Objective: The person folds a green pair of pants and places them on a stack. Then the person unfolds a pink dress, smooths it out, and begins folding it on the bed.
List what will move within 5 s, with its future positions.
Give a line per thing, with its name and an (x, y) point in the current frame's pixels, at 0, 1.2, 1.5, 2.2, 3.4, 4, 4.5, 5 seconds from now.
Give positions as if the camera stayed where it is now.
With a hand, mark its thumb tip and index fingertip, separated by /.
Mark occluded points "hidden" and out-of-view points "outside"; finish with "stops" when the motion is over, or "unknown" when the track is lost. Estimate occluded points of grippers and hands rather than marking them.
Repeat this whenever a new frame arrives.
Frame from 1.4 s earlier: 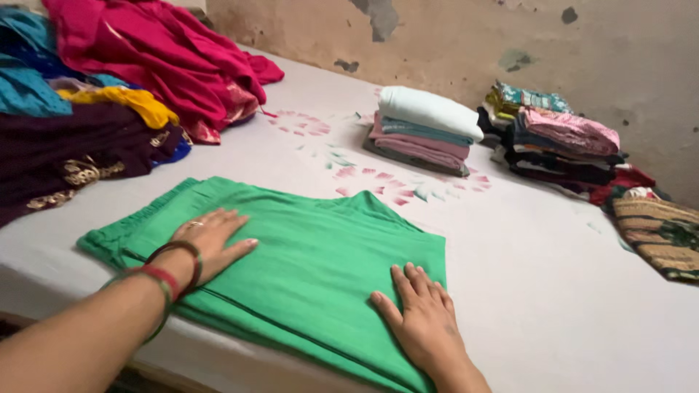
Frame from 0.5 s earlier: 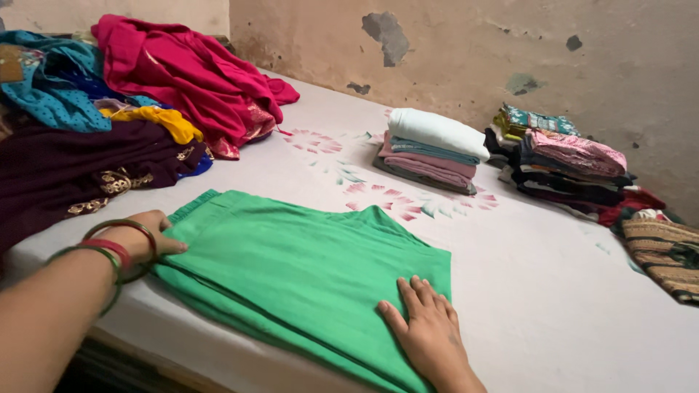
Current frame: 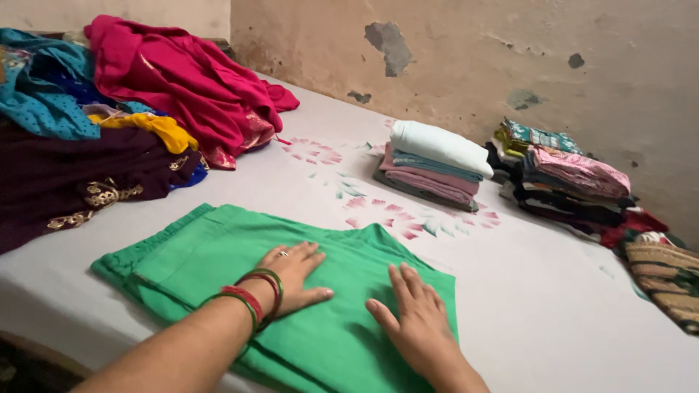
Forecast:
green pants: (300, 322) (291, 252) (295, 262) (273, 256) (283, 253) (294, 247) (286, 253) (291, 264)
left hand: (329, 294)/(322, 252) (260, 221)/(256, 219) (256, 218)/(254, 217) (362, 267)/(356, 250) (357, 267)/(359, 257) (362, 256)/(365, 246) (368, 259)/(355, 257) (362, 258)/(360, 240)
right hand: (374, 307)/(396, 269) (402, 253)/(403, 240) (396, 256)/(395, 253) (402, 248)/(405, 245) (382, 245)/(376, 247) (380, 248)/(376, 254) (422, 275)/(426, 281) (431, 283)/(428, 278)

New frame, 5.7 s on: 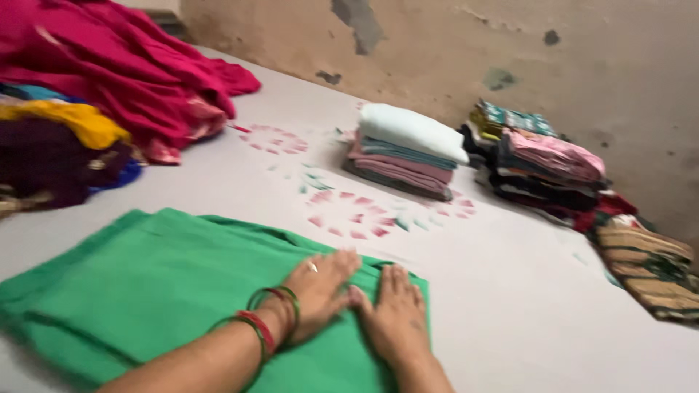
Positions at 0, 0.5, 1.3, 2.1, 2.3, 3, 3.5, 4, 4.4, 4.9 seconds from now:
green pants: (229, 300) (229, 300) (219, 278) (213, 282) (257, 306) (327, 353) (369, 349) (510, 389) outside outside
left hand: (356, 297)/(357, 258) (182, 234)/(164, 200) (157, 230)/(158, 245) (251, 164)/(255, 168) (322, 197)/(320, 189) (284, 291)/(255, 300) (317, 319)/(321, 314) (364, 352)/(396, 318) (364, 333)/(391, 313) (518, 384)/(513, 332)
right hand: (352, 290)/(390, 263) (360, 282)/(396, 259) (334, 212)/(331, 214) (290, 251)/(282, 250) (364, 253)/(325, 265) (412, 327)/(441, 301) (439, 309)/(465, 270) outside/(535, 346) outside (564, 350)/(573, 314)

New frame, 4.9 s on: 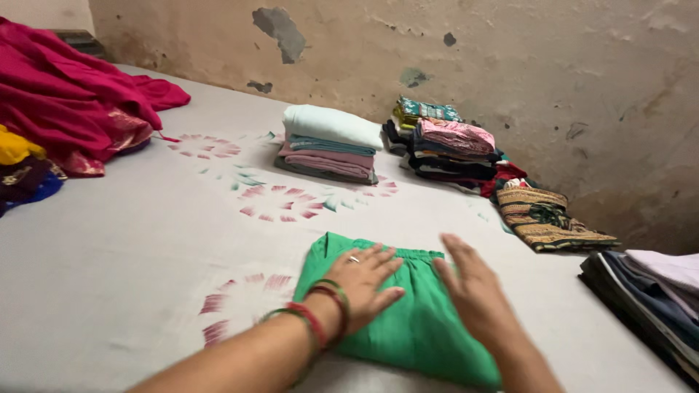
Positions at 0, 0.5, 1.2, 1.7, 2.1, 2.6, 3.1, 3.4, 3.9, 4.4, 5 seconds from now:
green pants: (404, 317) (404, 317) (404, 317) (386, 298) (382, 306) (383, 302) (381, 296) (374, 283) (349, 139) (334, 76) (329, 109)
left hand: (403, 292)/(401, 258) (372, 289)/(354, 249) (308, 257)/(290, 251) (303, 257)/(290, 268) (312, 264)/(304, 279) (310, 275)/(302, 249) (312, 291)/(321, 255) (310, 276)/(322, 242) (295, 147)/(304, 126) (294, 79)/(303, 65) (291, 126)/(291, 112)
right hand: (437, 263)/(445, 238) (410, 283)/(438, 267) (452, 285)/(471, 291) (455, 282)/(462, 299) (453, 289)/(464, 282) (456, 289)/(460, 271) (450, 292)/(445, 276) (443, 278)/(436, 257) (405, 148)/(403, 132) (379, 93)/(383, 79) (369, 121)/(374, 116)

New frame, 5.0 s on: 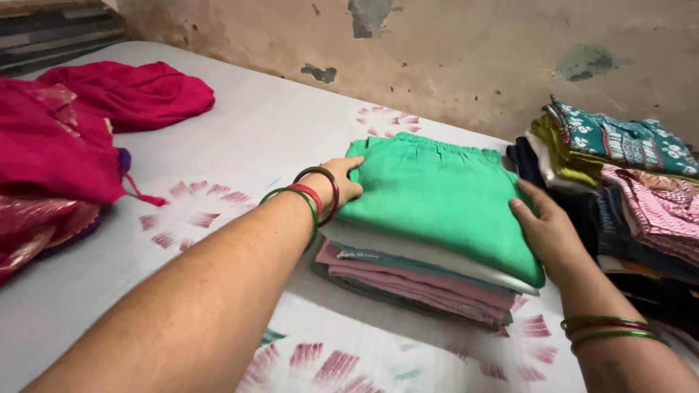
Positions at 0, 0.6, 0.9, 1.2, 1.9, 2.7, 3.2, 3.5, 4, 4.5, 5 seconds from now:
pink dress: (49, 164) (49, 164) (49, 164) (49, 164) (49, 164) (49, 164) (49, 164) (49, 164) (49, 164) (49, 164) outside
left hand: (356, 193)/(360, 161) outside/(250, 344) outside outside outside outside outside outside outside outside outside
right hand: (509, 204)/(517, 187) (465, 372)/(499, 352) outside outside outside outside outside outside outside/(29, 346) outside/(9, 333) outside

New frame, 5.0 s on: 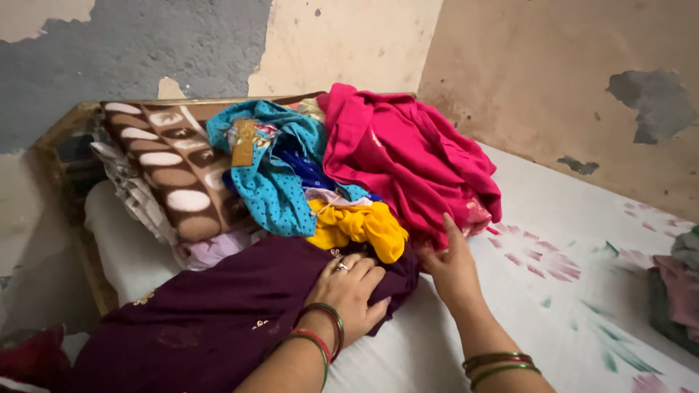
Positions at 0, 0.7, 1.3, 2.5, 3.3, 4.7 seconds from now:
pink dress: (410, 166) (417, 190) (477, 283) hidden hidden hidden
dark purple embroidered garment: (235, 311) (287, 246) stops
left hand: (387, 303)/(381, 271) (382, 302)/(377, 265) (405, 380)/(381, 314) outside outside outside
right hand: (424, 253)/(446, 219) (464, 293)/(462, 266) outside unknown

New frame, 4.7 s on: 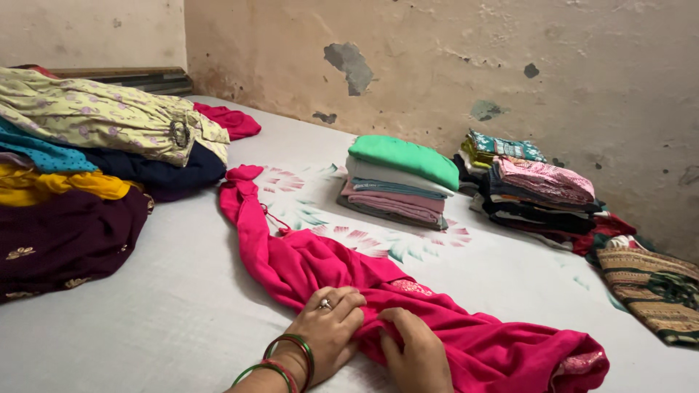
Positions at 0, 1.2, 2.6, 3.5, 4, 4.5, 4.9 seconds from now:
pink dress: (366, 289) (352, 312) (370, 298) (387, 390) (373, 274) (348, 269) (351, 279)
left hand: (355, 342)/(362, 313) (234, 301)/(220, 287) (317, 268)/(317, 258) (309, 272)/(307, 262) (312, 181)/(296, 170) (427, 363)/(415, 321) (450, 383)/(466, 346)
right hand: (383, 333)/(384, 314) (482, 335)/(486, 323) (461, 306)/(454, 296) (569, 361)/(564, 365) (494, 234)/(513, 208) (497, 303)/(523, 289) (491, 347)/(486, 330)

